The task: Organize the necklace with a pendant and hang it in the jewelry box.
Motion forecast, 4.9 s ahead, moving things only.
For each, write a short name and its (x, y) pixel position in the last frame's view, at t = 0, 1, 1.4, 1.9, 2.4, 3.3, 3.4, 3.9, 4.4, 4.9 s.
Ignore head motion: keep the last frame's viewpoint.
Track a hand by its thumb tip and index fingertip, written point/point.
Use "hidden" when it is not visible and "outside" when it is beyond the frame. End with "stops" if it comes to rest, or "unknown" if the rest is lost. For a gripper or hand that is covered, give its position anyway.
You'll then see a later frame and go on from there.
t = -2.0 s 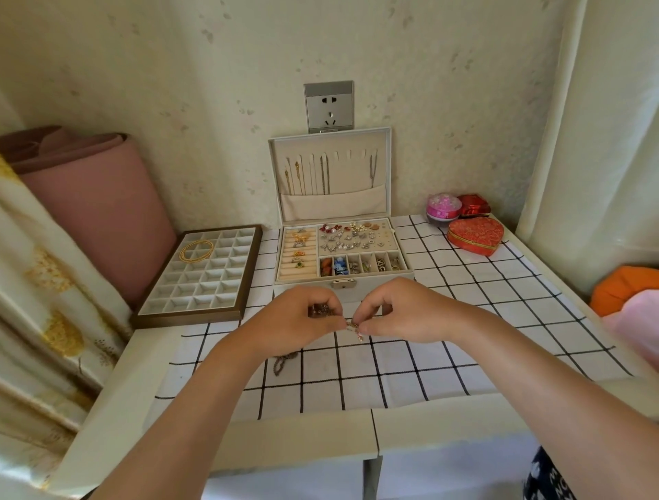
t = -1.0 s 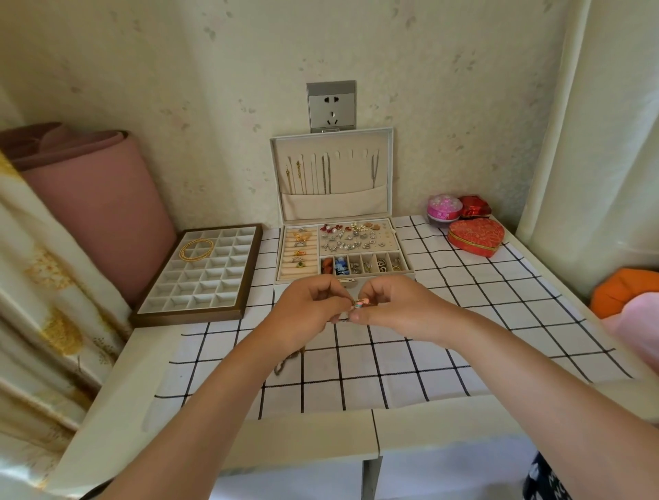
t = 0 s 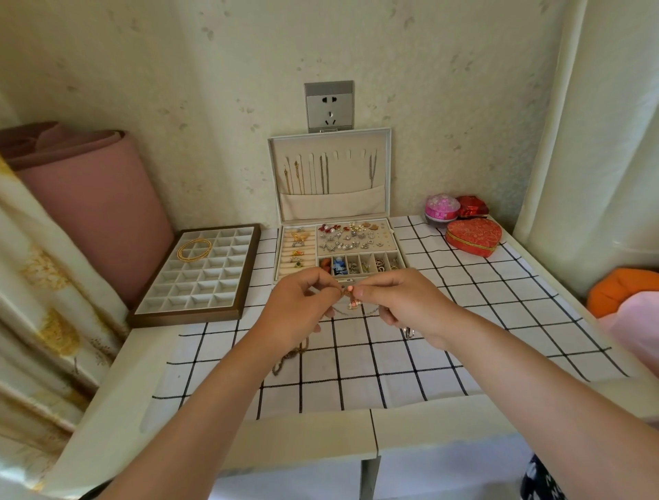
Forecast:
tangled chain necklace with pendant: (350, 296) (346, 294) (330, 297) (336, 310) (351, 330) (353, 321) (353, 322) (346, 311) (339, 304) (344, 307)
left hand: (336, 290)/(341, 292) (330, 283)/(334, 294) (318, 270)/(331, 281) (331, 292)/(339, 299) (336, 319)/(344, 314) (341, 294)/(346, 292) (349, 299)/(347, 294) (335, 284)/(340, 294) (333, 279)/(338, 288) (340, 285)/(346, 289)
right hand: (353, 289)/(346, 291) (357, 273)/(357, 299) (356, 280)/(351, 301) (364, 286)/(362, 293) (375, 328)/(374, 331) (351, 304)/(348, 314) (352, 300)/(351, 314) (347, 293)/(347, 307) (347, 289)/(345, 298) (347, 293)/(345, 300)

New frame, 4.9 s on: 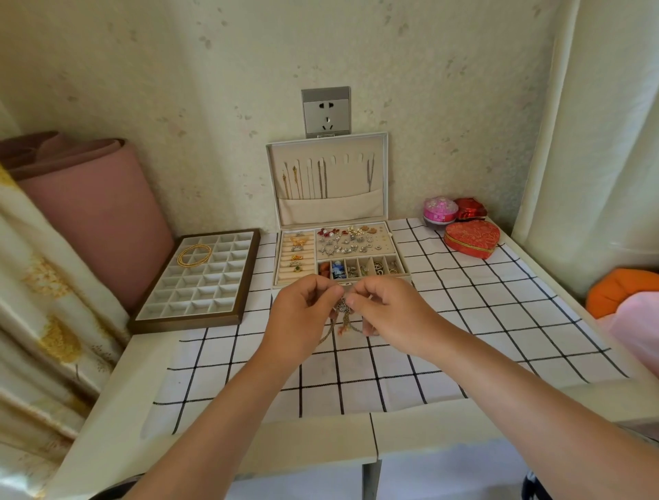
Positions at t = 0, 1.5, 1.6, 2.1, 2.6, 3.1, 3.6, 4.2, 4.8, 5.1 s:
tangled chain necklace with pendant: (343, 311) (356, 300) (357, 302) (357, 311) (355, 310) (346, 308) (355, 303) (350, 309) (334, 306) (350, 321)
left hand: (339, 289)/(345, 293) (344, 290)/(346, 288) (348, 289)/(346, 285) (345, 292)/(346, 285) (342, 290)/(345, 292) (337, 287)/(345, 292) (345, 287)/(350, 287) (330, 296)/(336, 307) (327, 290)/(339, 289) (332, 304)/(338, 312)
right hand: (345, 297)/(343, 304) (355, 281)/(347, 284) (355, 283)/(346, 283) (354, 290)/(347, 284) (350, 291)/(341, 288) (349, 299)/(347, 300) (358, 287)/(353, 290) (355, 303)/(352, 299) (354, 295)/(353, 293) (344, 308)/(343, 302)

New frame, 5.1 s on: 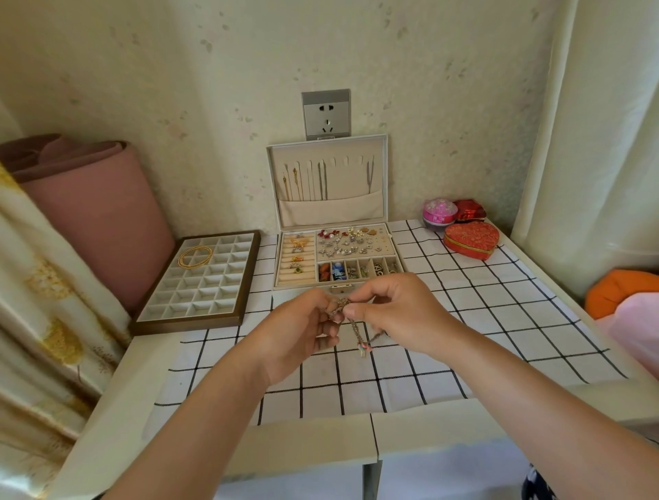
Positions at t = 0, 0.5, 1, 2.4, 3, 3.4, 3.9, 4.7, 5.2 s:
tangled chain necklace with pendant: (350, 322) (351, 327) (334, 339) (338, 347) (349, 319) (348, 332) (353, 334) (346, 321) (341, 325)
left hand: (333, 305)/(339, 313) (337, 300)/(343, 312) (312, 308)/(320, 313) (344, 354)/(331, 348) (334, 309)/(346, 319) (340, 297)/(358, 313) (356, 308)/(358, 326) (338, 293)/(337, 294) (330, 296)/(335, 306)
right hand: (344, 309)/(343, 303) (345, 308)/(342, 312) (354, 333)/(352, 331) (345, 343)/(339, 341) (363, 323)/(359, 323) (345, 313)/(336, 308) (358, 309)/(358, 319) (342, 296)/(345, 303) (340, 300)/(344, 313)

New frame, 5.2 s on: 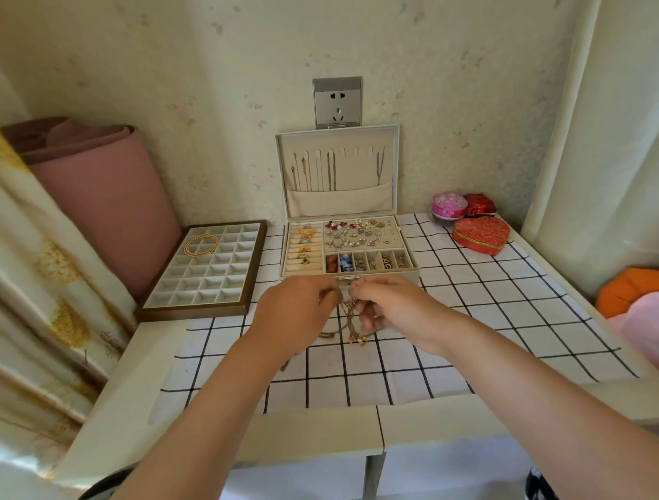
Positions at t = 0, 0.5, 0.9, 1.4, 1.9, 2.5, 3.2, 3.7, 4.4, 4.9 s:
tangled chain necklace with pendant: (349, 316) (350, 315) (345, 311) (363, 311) (355, 316) (349, 315) (380, 303) (376, 309) (378, 320) (388, 362)
left hand: (338, 288)/(343, 297) (340, 305)/(340, 319) (337, 275)/(345, 281) (342, 286)/(353, 289) (335, 279)/(346, 285) (326, 278)/(338, 283) (367, 300)/(363, 299) (359, 303)/(363, 304) (366, 323)/(367, 325) (360, 335)/(373, 335)
right hand: (348, 291)/(352, 304) (356, 286)/(354, 294) (356, 290)/(349, 299) (359, 281)/(353, 290) (352, 304)/(350, 303) (354, 314)/(344, 299) (367, 280)/(361, 292) (371, 272)/(369, 286) (382, 308)/(372, 314) (406, 344)/(388, 341)

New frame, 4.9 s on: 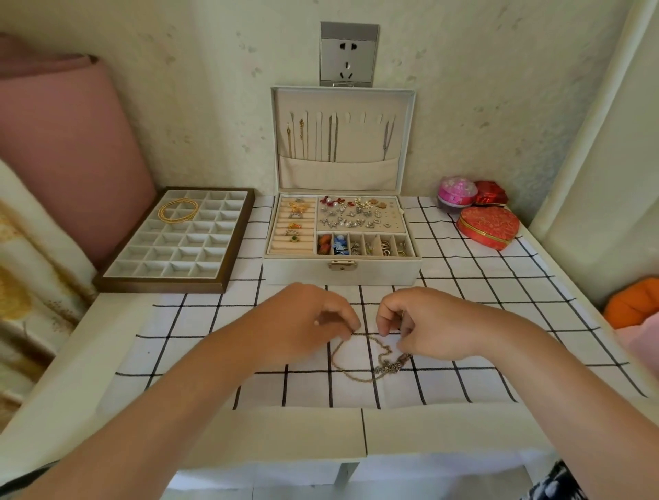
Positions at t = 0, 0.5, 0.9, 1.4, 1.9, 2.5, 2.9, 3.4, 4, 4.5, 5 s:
tangled chain necklace with pendant: (379, 361) (350, 344) (375, 343) (346, 323) (352, 315) (357, 312) (362, 316) (363, 305) (355, 298) (352, 311) (355, 313)
left hand: (350, 329)/(365, 330) (287, 311)/(295, 312) (357, 342)/(363, 340) (333, 313)/(331, 306) (335, 316)/(341, 312) (346, 293)/(349, 295) (341, 293)/(343, 296) (356, 293)/(355, 276) (325, 280)/(325, 266) (344, 294)/(345, 294) (335, 295)/(339, 309)
right hand: (400, 342)/(381, 338) (402, 325)/(382, 335) (383, 345)/(378, 341) (343, 309)/(341, 314) (346, 295)/(344, 304) (348, 288)/(350, 305) (345, 291)/(343, 303) (350, 274)/(354, 297) (352, 274)/(352, 290) (345, 281)/(339, 291) (347, 280)/(352, 298)

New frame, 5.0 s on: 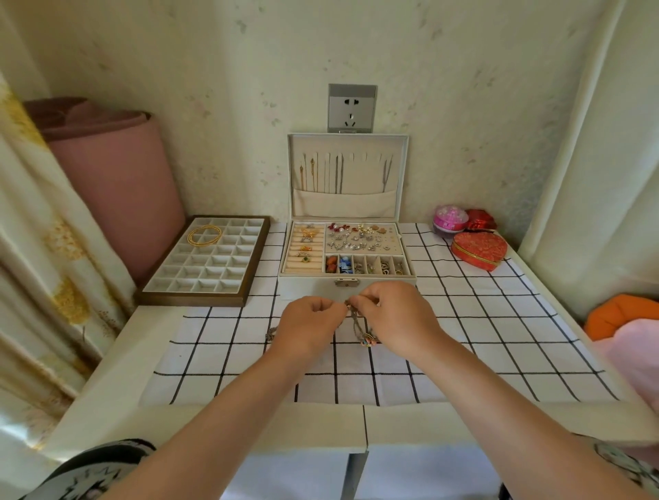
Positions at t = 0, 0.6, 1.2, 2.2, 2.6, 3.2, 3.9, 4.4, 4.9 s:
tangled chain necklace with pendant: (357, 323) (347, 332) (347, 336) (333, 329) (338, 335) (334, 332) (324, 343) (313, 344) (329, 349)
left hand: (341, 307)/(344, 319) (349, 309)/(351, 321) (336, 318)/(341, 329) (326, 298)/(334, 308) (333, 310)/(342, 316) (321, 308)/(336, 313) (321, 307)/(327, 328) (308, 325)/(301, 352) (310, 364)/(320, 365)
right hand: (351, 294)/(355, 310) (339, 300)/(343, 321) (342, 304)/(335, 316) (342, 303)/(343, 312) (375, 277)/(363, 285) (334, 317)/(332, 317) (327, 329)/(313, 317) (337, 313)/(329, 309) (339, 304)/(319, 282)

